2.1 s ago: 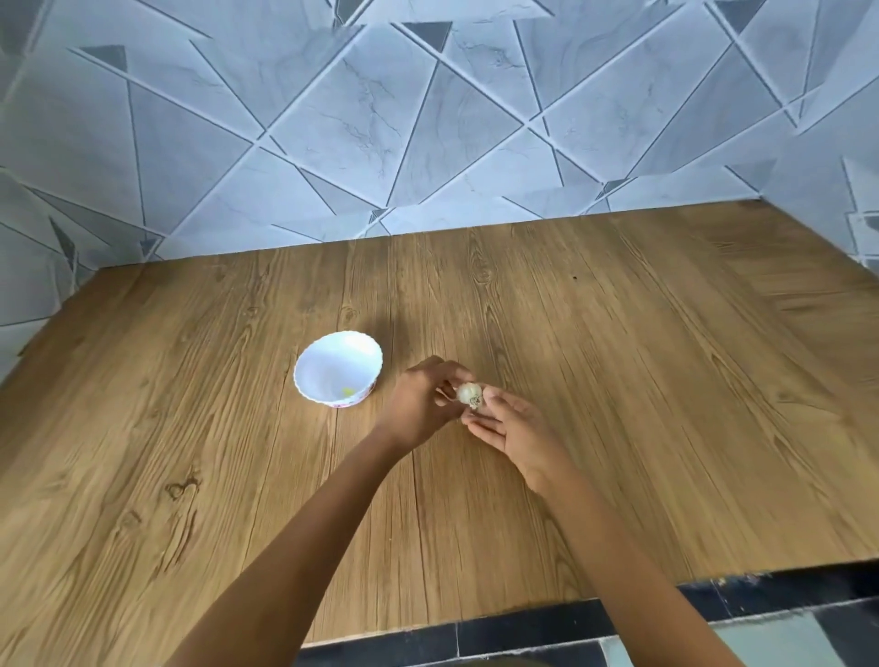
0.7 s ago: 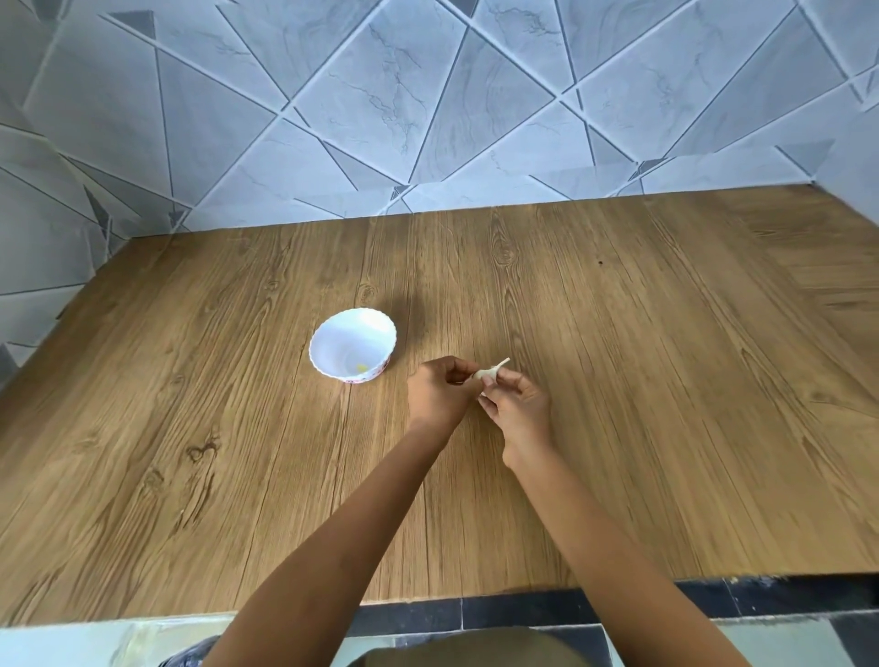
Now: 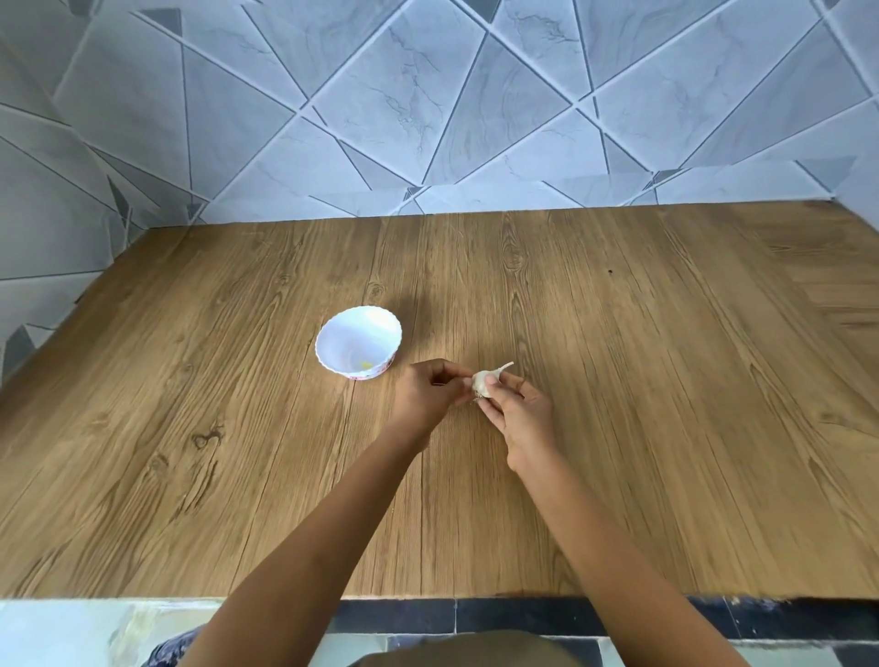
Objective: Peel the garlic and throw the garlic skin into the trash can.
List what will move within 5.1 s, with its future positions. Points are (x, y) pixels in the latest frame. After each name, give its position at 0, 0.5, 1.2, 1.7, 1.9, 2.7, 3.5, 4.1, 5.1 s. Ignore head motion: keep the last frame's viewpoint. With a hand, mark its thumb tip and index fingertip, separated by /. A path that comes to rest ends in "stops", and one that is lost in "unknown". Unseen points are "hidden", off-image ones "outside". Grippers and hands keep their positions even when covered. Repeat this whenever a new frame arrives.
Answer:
white garlic bulb: (483, 382) (478, 372) (498, 367) stops
small garlic clove: hidden hidden (421, 464) (425, 460) (434, 445) (420, 450) stops
left hand: (466, 385)/(471, 379) (435, 418)/(430, 420) (422, 459)/(420, 458) (428, 455)/(421, 448) (430, 454)/(431, 446) (415, 446)/(412, 452) (417, 439)/(419, 442) (413, 444)/(415, 442) (416, 439)/(411, 442)
right hand: (486, 377)/(488, 373) (464, 381)/(474, 360) (460, 456)/(475, 423) (459, 457)/(467, 424) (454, 456)/(449, 437) (427, 452)/(425, 462) (424, 452)/(423, 456) (425, 452)/(432, 457) (423, 450)/(419, 442)

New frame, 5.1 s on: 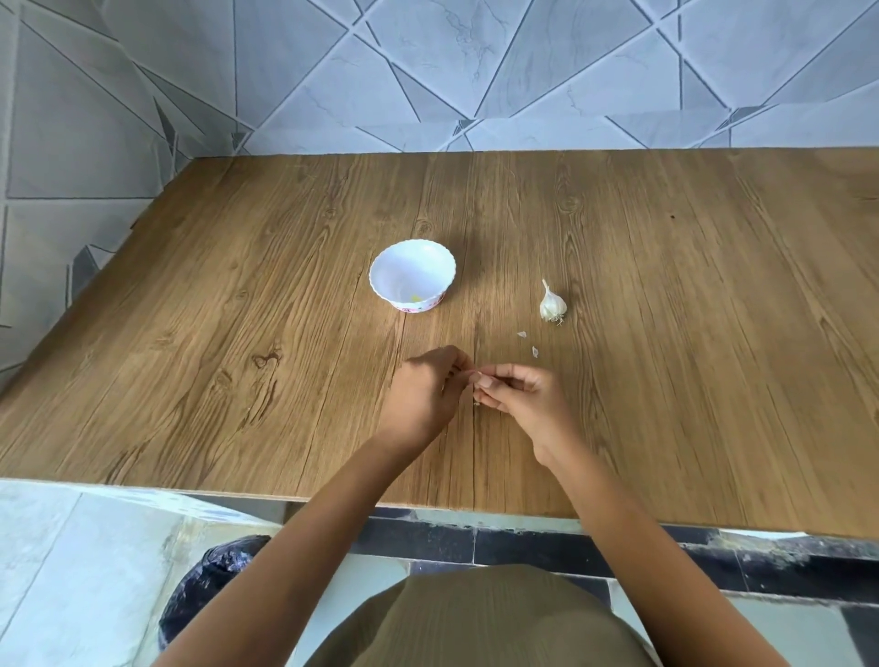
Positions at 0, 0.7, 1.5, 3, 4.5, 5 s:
small garlic clove: (474, 377) (480, 380) (475, 374) (472, 359) (479, 367) (475, 360)
left hand: (472, 369)/(465, 372) (474, 375)/(479, 383) (471, 370)/(474, 374) (469, 363)/(475, 371) (460, 375)/(449, 368) (465, 359)/(475, 362)
right hand: (477, 380)/(474, 372) (480, 380)/(475, 388) (476, 381)/(472, 374) (479, 359)/(471, 355) (483, 365)/(481, 360) (478, 368)/(479, 358)

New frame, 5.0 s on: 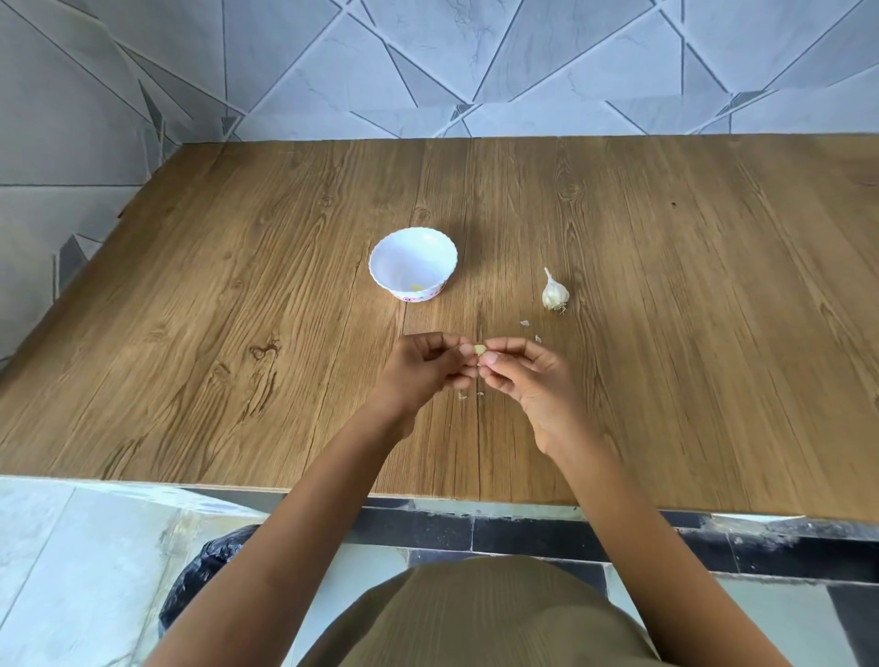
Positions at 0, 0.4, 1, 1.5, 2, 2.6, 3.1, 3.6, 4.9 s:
small garlic clove: (479, 349) (472, 349) (403, 338) stops
papery garlic skin pieces: hidden hidden (478, 360) (484, 353) (480, 365) (474, 378) (475, 388) hidden (563, 390)
left hand: (470, 348)/(479, 351) (466, 347)/(471, 357) (397, 342)/(394, 337) (462, 346)/(494, 339) (481, 355)/(519, 362) (447, 375)/(482, 358) (448, 385)/(490, 386) (455, 414)/(477, 406) (494, 341)/(496, 347)
right hand: (483, 357)/(484, 347) (481, 355)/(480, 345) (511, 386)/(523, 365) (543, 390)/(560, 363) (549, 390)/(564, 359) (520, 391)/(541, 355) (521, 389)/(542, 353) (524, 368)/(534, 335) (565, 353)/(546, 341)

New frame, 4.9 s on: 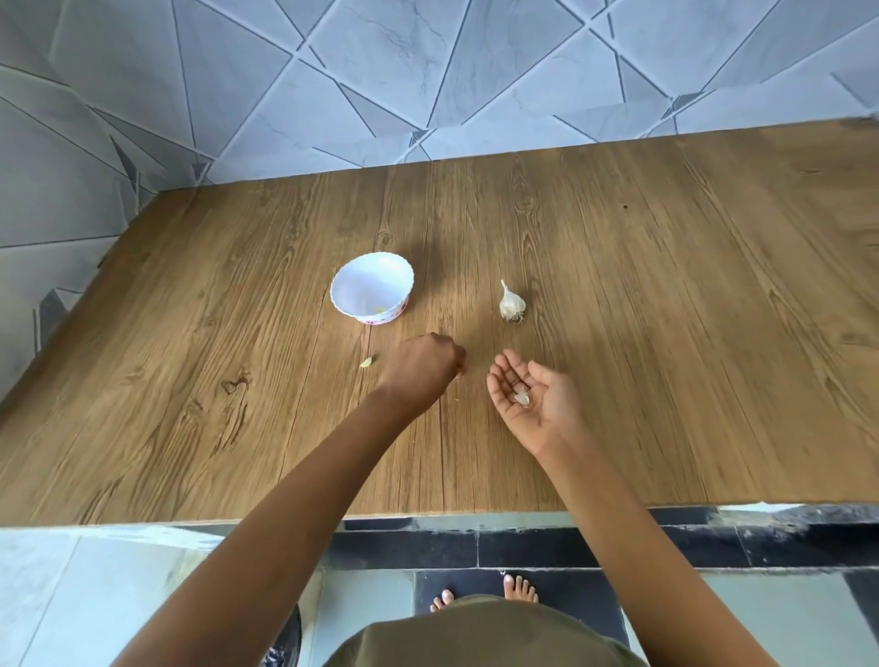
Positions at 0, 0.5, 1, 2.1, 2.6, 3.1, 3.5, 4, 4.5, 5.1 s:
papery garlic skin pieces: (522, 397) (515, 396) (506, 397) (522, 400) (531, 407) (504, 401) (516, 405) (518, 410) (511, 398) (323, 505)
left hand: (454, 355)/(458, 361) (464, 346)/(468, 353) (452, 360)/(473, 358) (462, 394)/(464, 391) (468, 394)/(465, 397) (494, 378)/(496, 376) (452, 378)/(464, 377) (459, 365)/(462, 367) (478, 370)/(490, 363) (225, 589)/(221, 560)
right hand: (520, 361)/(498, 351) (511, 364)/(491, 354) (505, 365)/(483, 356) (519, 368)/(495, 355) (529, 374)/(505, 360) (500, 368)/(485, 361) (515, 373)/(491, 361) (514, 377)/(490, 365) (505, 368)/(479, 361) (295, 482)/(261, 502)

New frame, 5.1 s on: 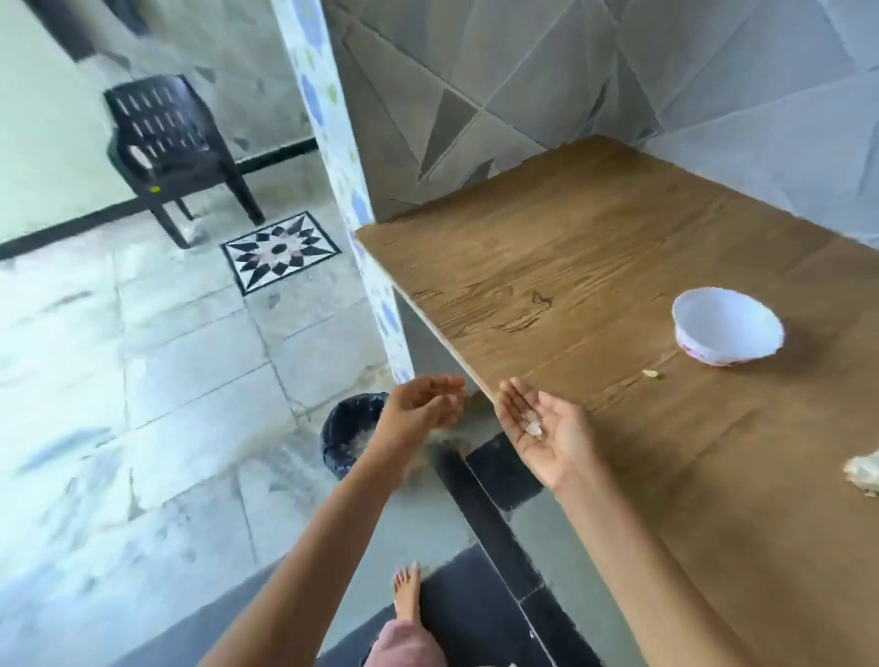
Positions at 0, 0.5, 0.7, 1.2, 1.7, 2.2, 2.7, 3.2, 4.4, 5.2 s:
white garlic bulb: (864, 472) (864, 472) (864, 472) (864, 472) (864, 472) (864, 472) (864, 472) (864, 472) (864, 472) outside
papery garlic skin pieces: (532, 426) (348, 369) (347, 374) hidden hidden hidden hidden hidden hidden hidden
left hand: (449, 404)/(464, 387) (299, 368)/(305, 356) (306, 382)/(310, 373) (353, 417)/(360, 415) (354, 413)/(357, 409) (337, 403)/(335, 397) (351, 321)/(355, 306) (598, 346)/(608, 322) (740, 313)/(738, 320) (873, 473)/(875, 460)
right hand: (532, 394)/(508, 382) (348, 351)/(330, 346) (349, 362)/(333, 358) (379, 402)/(376, 418) (383, 398)/(369, 413) (367, 396)/(371, 391) (388, 313)/(401, 296) (665, 409)/(696, 393) (704, 456)/(734, 453) outside

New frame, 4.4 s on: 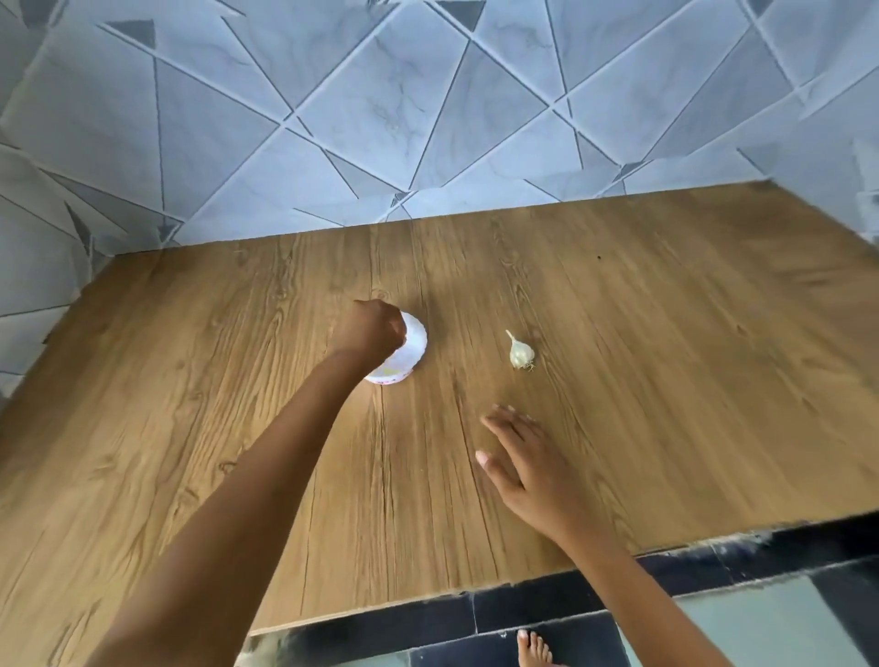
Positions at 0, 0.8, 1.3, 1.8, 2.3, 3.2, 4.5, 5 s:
white garlic bulb: (521, 353) (536, 345) (545, 348) (512, 369) stops
slender garlic clove: hidden hidden hidden (469, 399) (466, 445) hidden (480, 474) (473, 475)
left hand: (389, 328)/(392, 331) (527, 354)/(520, 346) (539, 344)/(535, 340) (493, 397)/(490, 396) (469, 447)/(474, 441) (457, 457)/(463, 453) (481, 472)/(478, 468) (482, 470)/(476, 467)
right hand: (478, 450)/(480, 417) (538, 333)/(529, 340) (547, 337)/(545, 339) (499, 352)/(523, 373) (514, 433)/(517, 398) (506, 456)/(514, 427) stops

